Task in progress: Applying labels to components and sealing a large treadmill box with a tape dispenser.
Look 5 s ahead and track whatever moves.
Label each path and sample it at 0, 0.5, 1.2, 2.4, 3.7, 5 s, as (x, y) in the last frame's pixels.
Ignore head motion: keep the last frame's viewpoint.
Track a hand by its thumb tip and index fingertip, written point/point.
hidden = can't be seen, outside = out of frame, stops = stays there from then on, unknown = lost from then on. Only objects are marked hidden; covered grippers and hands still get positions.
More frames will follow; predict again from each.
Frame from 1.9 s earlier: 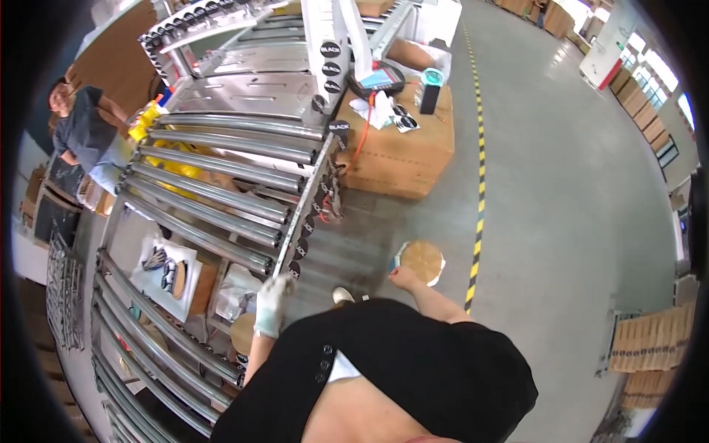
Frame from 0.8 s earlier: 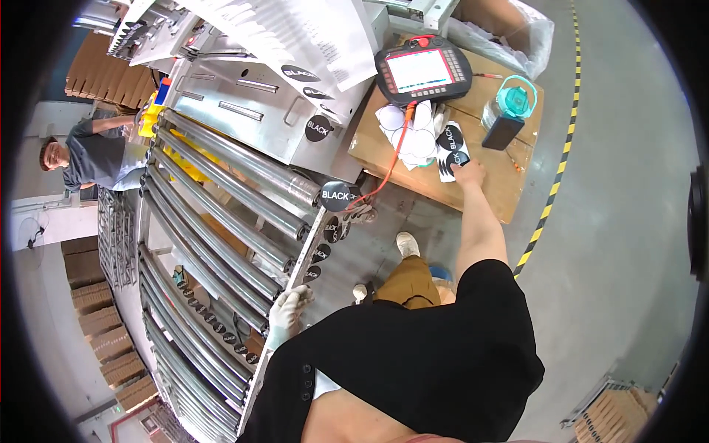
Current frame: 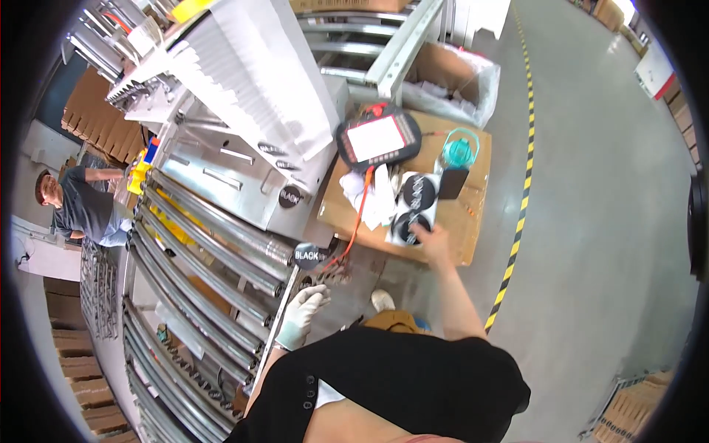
white two-label backing sheet: (414, 209) (302, 275) (246, 334) (242, 380) (261, 361) (247, 345)
white two-label backing sheet: hidden (271, 264) (209, 331) (219, 350) (236, 349) (230, 355)
round BLACK sticker: (418, 193) (296, 248) (238, 309) (239, 362) (284, 284) (301, 283)
round BLACK sticker: (411, 228) (308, 297) (264, 349) (254, 388) (271, 368) (265, 352)
round BLACK sticker: hidden (268, 253) (195, 311) (215, 343) hidden (217, 346)
round BLACK sticker: hidden hidden (224, 348) hidden hidden (246, 361)
left hand: (317, 293)/(323, 288) (283, 285)/(248, 250) (200, 331)/(208, 319) (219, 353)/(224, 350) (235, 354)/(238, 347) (224, 353)/(235, 351)
right hand: (412, 226)/(412, 224) (320, 269)/(320, 267) (260, 318)/(265, 322) (233, 363)/(223, 361) (285, 287)/(291, 284) (249, 333)/(250, 330)

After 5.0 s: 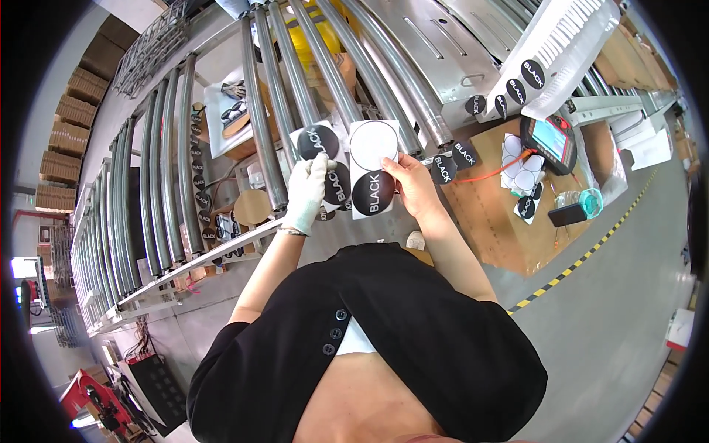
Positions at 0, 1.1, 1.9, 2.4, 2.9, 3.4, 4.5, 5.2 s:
white two-label backing sheet: (373, 168) (359, 181) (310, 186) (330, 192) (397, 172) (485, 166) (536, 163) (511, 189)
white two-label backing sheet: (323, 164) (349, 217) (308, 212) (323, 219) (365, 148) (458, 142) (436, 161) (432, 159)
round BLACK sticker: (373, 192) (354, 202) (405, 188) (401, 176) (425, 181) stops
round BLACK sticker: (318, 143) hidden hidden hidden (365, 146) (461, 130) (433, 138) (429, 136)
round BLACK sticker: (335, 184) hidden (309, 213) hidden hidden hidden (440, 181) (435, 179)
left hand: (323, 156)/(329, 165) (344, 176)/(355, 176) (290, 185)/(298, 180) (302, 192)/(315, 190) (366, 164)/(372, 170) (459, 162)/(455, 163) (434, 159)/(432, 166) (428, 154)/(429, 162)
right hand: (384, 161)/(380, 160) (358, 191)/(360, 183) (411, 185)/(416, 185) (405, 164)/(416, 174) (399, 192)/(389, 195) (465, 177)/(459, 181) (522, 169)/(523, 169) (497, 201)/(500, 207)

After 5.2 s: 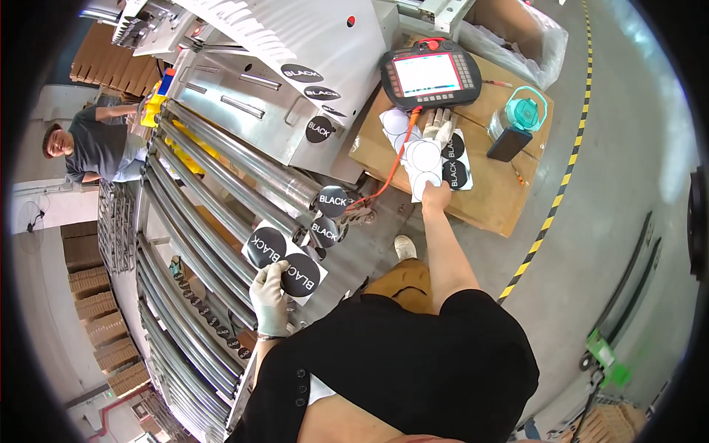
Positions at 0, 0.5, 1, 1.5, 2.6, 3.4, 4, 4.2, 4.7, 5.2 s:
white two-label backing sheet: (423, 168) (409, 163) (397, 149) (402, 143) stops
white two-label backing sheet: (284, 261) (284, 250) (287, 235) (279, 246) (263, 314) (249, 350) (240, 352) (245, 354) (249, 348) (259, 314)
round BLACK sticker: (266, 247) (269, 236) (273, 218) (263, 232) (248, 302) (245, 334) (231, 334) (238, 339) (241, 333) (236, 312)
round BLACK sticker: (299, 275) (299, 264) (299, 253) (294, 262) (279, 325) (258, 360) (251, 363) (255, 364) (257, 358) (262, 313)
left hand: (276, 264)/(284, 266) (274, 253)/(282, 254) (278, 233)/(284, 238) (272, 250)/(280, 249) (223, 307)/(226, 307) (232, 329)/(234, 328) (222, 329)/(226, 333) (224, 330)/(227, 335) (232, 327)/(236, 330) (237, 318)/(241, 317)
right hand: (426, 182)/(437, 181) (413, 171)/(418, 168) (398, 160)/(404, 167) (408, 165)/(427, 168) (346, 97)/(358, 84) (238, 335)/(229, 334) (227, 340)/(219, 343) (228, 341)/(222, 344) (237, 339)/(230, 341) (235, 311)/(231, 309)

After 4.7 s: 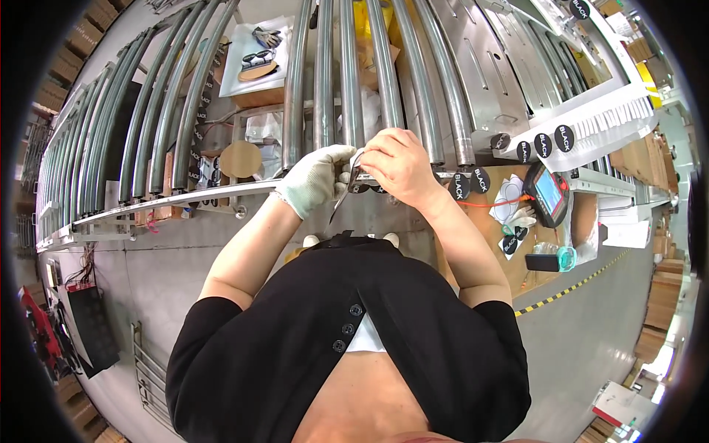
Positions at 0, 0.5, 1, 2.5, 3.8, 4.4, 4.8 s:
white two-label backing sheet: (347, 185) (357, 169) (319, 170) (356, 159) (293, 164) (316, 171) (390, 176)
round BLACK sticker: (356, 164) (392, 148) (393, 190) hidden (401, 186) stops
round BLACK sticker: (339, 204) (361, 172) (319, 193) (347, 186) (376, 188) (364, 190) hidden
left hand: (348, 148)/(354, 155) (326, 144)/(333, 149) (300, 149)/(301, 159) (344, 149)/(347, 162) (276, 157)/(276, 164) (294, 161)/(301, 165) (373, 157)/(376, 162)
right hand: (366, 165)/(366, 159) (418, 150)/(426, 146) (400, 179)/(401, 187) (363, 179)/(363, 157) (384, 182)/(388, 184) (372, 177)/(368, 186) (404, 192)/(390, 200)

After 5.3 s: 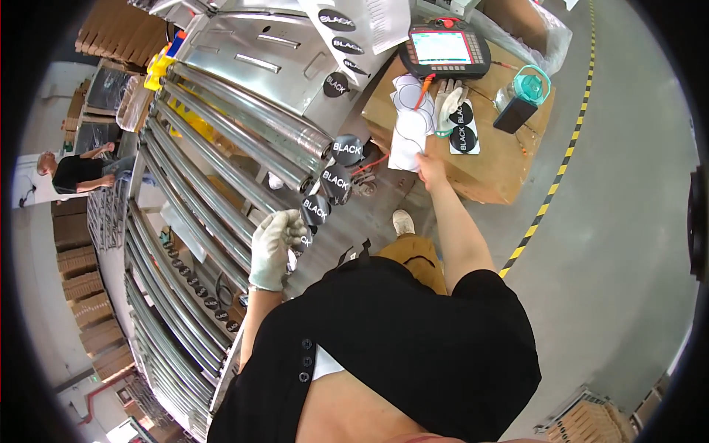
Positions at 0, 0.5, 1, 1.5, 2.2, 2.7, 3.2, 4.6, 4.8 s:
white two-label backing sheet: (409, 140) (422, 143) (414, 117) (412, 111) stops
white two-label backing sheet: (463, 127) (463, 127) (463, 127) (464, 125) (459, 130) (469, 129) (259, 242) (237, 357) (254, 333)
round BLACK sticker: (463, 114) (463, 114) (463, 114) (464, 114) (462, 115) (469, 117) (245, 227) (225, 348) (214, 350)
round BLACK sticker: (463, 138) (463, 138) (463, 138) (463, 135) (459, 140) (465, 143) (280, 261) (247, 365) (267, 341)
left hand: (282, 211)/(295, 214) (292, 200)/(303, 205) (299, 205)/(310, 210) (309, 208)/(318, 212) (314, 198)/(321, 203) (312, 204)/(323, 208) (216, 234)/(230, 230) (229, 326)/(229, 322) (226, 316)/(230, 313)
right hand: (412, 154)/(411, 154) (428, 157)/(428, 161) (423, 123)/(425, 130) (456, 138)/(478, 137) (463, 133)/(468, 137) (481, 129)/(483, 129) (303, 226)/(298, 222) (230, 340)/(222, 340) (230, 335)/(226, 337)

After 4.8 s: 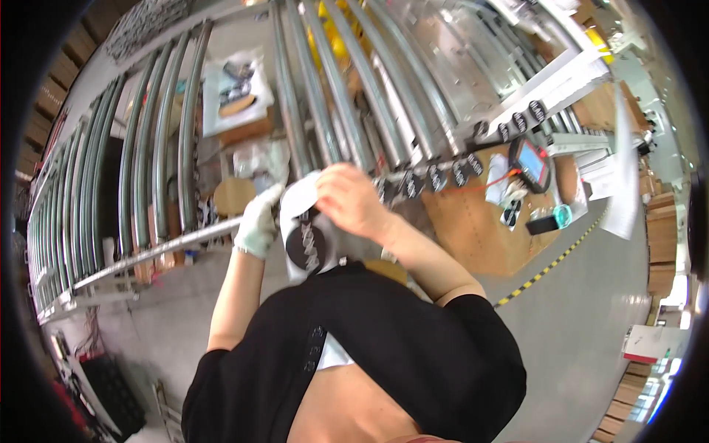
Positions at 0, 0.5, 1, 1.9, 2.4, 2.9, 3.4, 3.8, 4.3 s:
white two-label backing sheet: (307, 227) (255, 235) (268, 230) (288, 217) (294, 223) (252, 231) (267, 223) (389, 177) (480, 205)
round BLACK sticker: (304, 196) (351, 203) (356, 198) (351, 198) (351, 198) (351, 198) (351, 198) hidden hidden
round BLACK sticker: (307, 247) (262, 254) (274, 248) (284, 235) (291, 235) (321, 210) (318, 206) hidden hidden
left hand: (276, 187)/(283, 188) (235, 208)/(237, 214) (246, 200)/(253, 203) (276, 209)/(281, 210) (272, 213)/(274, 219) (234, 229)/(238, 236) (254, 211)/(258, 216) (367, 169)/(370, 179) (448, 151)/(448, 161)
right hand: (318, 201)/(321, 198) (355, 202)/(358, 209) (348, 197)/(349, 211) (292, 230)/(286, 221) (299, 231)/(298, 224) (322, 208)/(327, 213) (316, 212)/(312, 229) (402, 200)/(399, 203) (479, 213)/(476, 217)

